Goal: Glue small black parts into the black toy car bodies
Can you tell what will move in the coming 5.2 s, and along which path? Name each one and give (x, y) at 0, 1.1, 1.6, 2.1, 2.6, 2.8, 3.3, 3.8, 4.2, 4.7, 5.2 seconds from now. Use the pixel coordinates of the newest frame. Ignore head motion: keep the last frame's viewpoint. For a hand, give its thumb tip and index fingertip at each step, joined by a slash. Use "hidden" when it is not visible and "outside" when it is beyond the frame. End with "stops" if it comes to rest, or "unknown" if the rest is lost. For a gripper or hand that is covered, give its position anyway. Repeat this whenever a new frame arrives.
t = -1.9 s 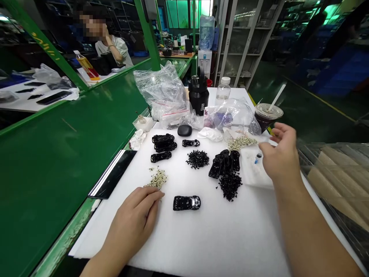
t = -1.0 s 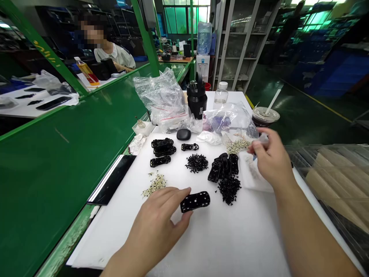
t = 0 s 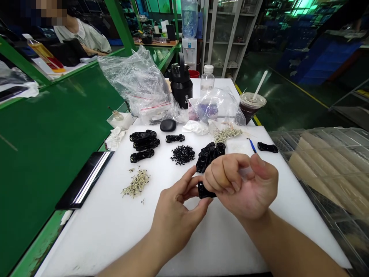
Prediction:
black toy car body: (206, 190) (207, 191) (207, 191) (202, 183) (198, 176) (203, 179) (200, 187) (200, 186) (199, 187) (198, 187) (195, 184)
glue syringe with blue tip: hidden hidden hidden hidden (235, 141) (272, 157) (245, 175) hidden hidden hidden (247, 134)
left hand: (208, 198)/(197, 166) (210, 197)/(199, 167) (211, 197)/(200, 169) (208, 195)/(203, 169) (197, 181)/(186, 164) (203, 187)/(192, 169) (207, 194)/(197, 174) (207, 192)/(197, 173) (208, 192)/(198, 174) (207, 194)/(197, 175) (191, 190)/(185, 172)
right hand: (264, 147)/(243, 188) (252, 161)/(245, 193) (250, 160)/(245, 193) (237, 178)/(234, 204) (237, 121)/(240, 141) (332, 124)/(272, 171) (259, 148)/(246, 193) (244, 159)/(242, 193) (244, 158)/(241, 193) (240, 160)/(238, 195) (250, 123)/(248, 134)

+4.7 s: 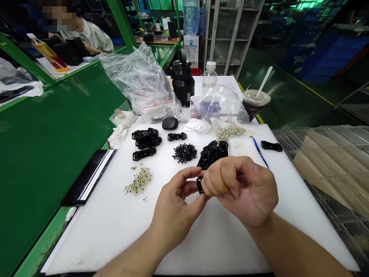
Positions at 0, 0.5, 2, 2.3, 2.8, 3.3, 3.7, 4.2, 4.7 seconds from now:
black toy car body: (201, 185) (197, 182) (171, 204) stops
glue syringe with blue tip: hidden (251, 132) (256, 138) stops
left hand: (209, 193)/(199, 173) (193, 189)/(187, 171) (150, 204)/(155, 202) (151, 203)/(156, 200) (153, 200)/(156, 198) (155, 200)/(157, 200) (155, 201)/(158, 200) (155, 202)/(158, 200) (156, 205)/(161, 198)
right hand: (245, 159)/(243, 195) (255, 121)/(252, 132) (185, 207)/(171, 197) (184, 206)/(172, 195) (183, 208)/(171, 195) (184, 207)/(172, 195) (183, 206)/(172, 195) (182, 206)/(173, 198) (182, 205)/(173, 199)

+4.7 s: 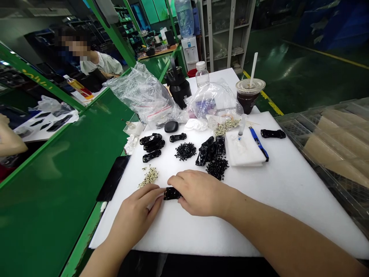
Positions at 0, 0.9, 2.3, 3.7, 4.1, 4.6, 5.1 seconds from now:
black toy car body: (172, 193) (174, 194) (174, 196) (139, 158) (145, 157) stops
left hand: (161, 197)/(166, 191) (162, 205)/(166, 195) (157, 208)/(164, 196) (143, 158)/(145, 150) (204, 174)/(210, 141) (200, 163)/(205, 143) (206, 160)/(205, 140)
right hand: (182, 196)/(174, 191) (186, 197)/(178, 193) (186, 203)/(173, 195) (236, 126)/(230, 122) (230, 122)/(227, 121) stops

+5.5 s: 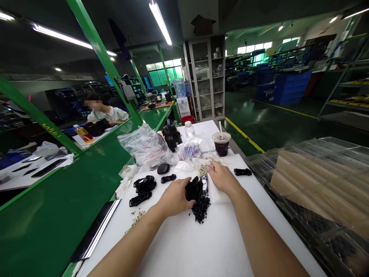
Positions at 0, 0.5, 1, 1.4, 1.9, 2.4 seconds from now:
bunch of black toy car bodies: (193, 190) (160, 243) (157, 248) (160, 249) (157, 251) (160, 236)
left hand: (193, 201)/(191, 178) (156, 260)/(165, 217) (154, 257)/(153, 242) (146, 249)/(163, 236) (148, 241)/(168, 241) (153, 244)/(164, 233)
right hand: (208, 166)/(208, 163) (208, 167)/(209, 165) (209, 167)/(210, 171) stops

